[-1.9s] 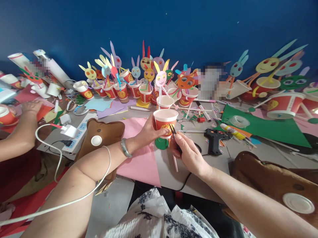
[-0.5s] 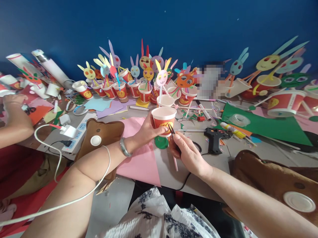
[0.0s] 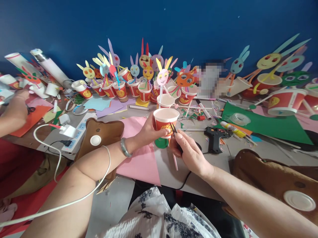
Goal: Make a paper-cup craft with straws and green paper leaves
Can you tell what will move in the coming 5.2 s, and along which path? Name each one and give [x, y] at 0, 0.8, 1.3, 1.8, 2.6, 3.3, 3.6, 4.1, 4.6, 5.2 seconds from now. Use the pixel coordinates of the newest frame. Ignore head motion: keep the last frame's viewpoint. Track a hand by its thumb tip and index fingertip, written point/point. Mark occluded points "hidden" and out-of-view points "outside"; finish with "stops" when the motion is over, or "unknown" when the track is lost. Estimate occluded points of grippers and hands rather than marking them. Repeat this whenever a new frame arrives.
left hand: [172, 130]/[164, 115] [172, 129]/[165, 113] [170, 126]/[163, 110] [171, 129]/[163, 113] [172, 131]/[162, 103] [171, 130]/[159, 115] [169, 128]/[157, 119] [169, 125]/[160, 123] [168, 125]/[164, 126] [169, 125]/[165, 128]
right hand: [176, 133]/[176, 148] [178, 132]/[179, 146] [175, 132]/[177, 148] [176, 133]/[177, 148] [175, 135]/[175, 139] [174, 133]/[179, 140] [175, 131]/[180, 137] [174, 130]/[179, 136] [174, 130]/[179, 136] [173, 130]/[181, 138]

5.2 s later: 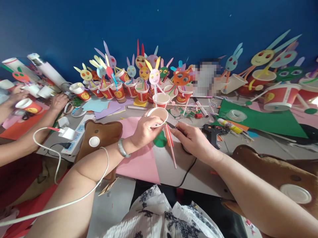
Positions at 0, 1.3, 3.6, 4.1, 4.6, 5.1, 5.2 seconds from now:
red paper cup with gold emblem: [158, 118] [160, 118] [164, 121] stops
small black thread snips: [172, 126] [174, 127] [187, 123] [173, 127] [171, 127] stops
left hand: [166, 124]/[163, 127] [166, 126]/[166, 126] [162, 117]/[166, 121] [164, 122]/[165, 114] [166, 124]/[160, 113] stops
right hand: [171, 129]/[179, 136] [171, 129]/[178, 134] [181, 125]/[184, 136] [173, 130]/[175, 141] [171, 129]/[174, 143] stops

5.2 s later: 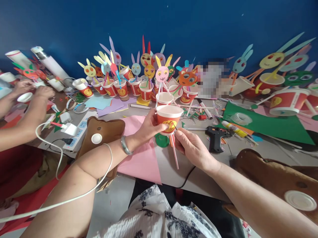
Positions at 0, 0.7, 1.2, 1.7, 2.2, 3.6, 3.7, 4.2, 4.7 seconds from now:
left hand: [171, 124]/[164, 113] [167, 120]/[167, 113] [171, 125]/[164, 113] [172, 127]/[166, 113] [175, 130]/[166, 113] [174, 128]/[164, 114] [174, 128]/[164, 114] [174, 129]/[162, 104] [170, 125]/[165, 119]
right hand: [175, 129]/[178, 144] [176, 129]/[179, 143] [175, 129]/[178, 143] [176, 129]/[179, 143] [178, 128]/[180, 143] [177, 126]/[180, 141] [177, 126]/[180, 141] [176, 125]/[182, 140] [175, 126]/[183, 139]

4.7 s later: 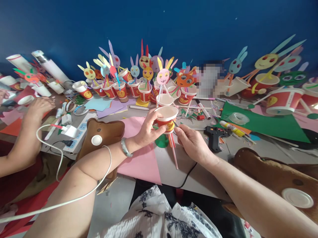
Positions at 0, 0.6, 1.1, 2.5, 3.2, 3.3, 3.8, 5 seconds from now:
small black thread snips: [175, 125] [174, 126] [175, 127] [174, 128] [176, 128] [175, 128] [176, 127] [182, 127]
left hand: [169, 126]/[164, 120] [169, 123]/[165, 122] [169, 125]/[165, 125] [169, 126]/[166, 124] [168, 127]/[167, 126] [168, 127]/[167, 126] [169, 126]/[165, 124] [168, 120]/[167, 121]

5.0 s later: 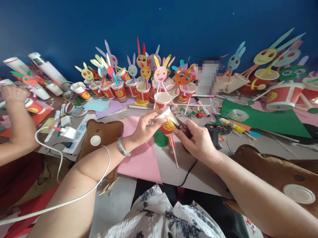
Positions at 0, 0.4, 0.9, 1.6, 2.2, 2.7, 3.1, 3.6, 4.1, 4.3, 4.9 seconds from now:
red paper cup with gold emblem: [166, 122] [170, 123] [171, 129] [169, 121] [163, 131] [164, 127] [165, 129] [165, 132] [165, 132] [164, 133] [168, 131]
small black thread snips: [181, 126] [195, 117] [185, 121] [184, 123] [176, 130] [177, 132] [175, 135] [174, 135] [174, 133] [174, 132] [178, 129]
left hand: [167, 118]/[165, 120] [169, 120]/[168, 118] [171, 125]/[164, 126] [167, 119]/[166, 121] [164, 121]/[162, 122] [166, 127]/[165, 128] [168, 130]/[167, 133] [168, 131]/[171, 132] [167, 129]/[168, 129] [165, 126]/[165, 127] [165, 123]/[163, 123]
right hand: [174, 128]/[186, 134] [187, 118]/[192, 127] [179, 123]/[187, 129] [178, 126]/[183, 128] [173, 132]/[182, 135] [175, 135]/[183, 137] [175, 137]/[182, 142] [176, 136]/[184, 144] [176, 134]/[187, 145] [175, 132]/[187, 144] [177, 130]/[187, 140]

